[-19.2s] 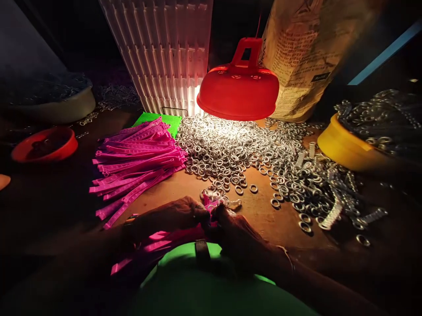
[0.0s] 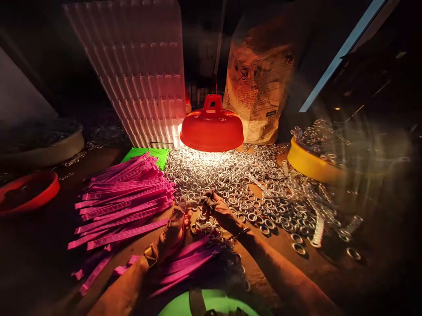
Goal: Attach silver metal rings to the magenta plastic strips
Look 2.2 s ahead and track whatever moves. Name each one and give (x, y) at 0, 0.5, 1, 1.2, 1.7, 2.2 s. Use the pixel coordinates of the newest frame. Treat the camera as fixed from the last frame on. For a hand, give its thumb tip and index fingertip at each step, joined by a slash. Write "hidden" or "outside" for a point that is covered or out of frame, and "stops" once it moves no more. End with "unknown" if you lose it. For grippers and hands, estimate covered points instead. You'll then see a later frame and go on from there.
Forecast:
magenta plastic strip: hidden (191, 211) (195, 216) (195, 218) (202, 249) (195, 254)
right hand: (202, 198)/(205, 200) (202, 201)/(200, 203) (198, 208)/(201, 210) (199, 202)/(202, 207) (208, 280)/(207, 266) (199, 279)/(199, 278)

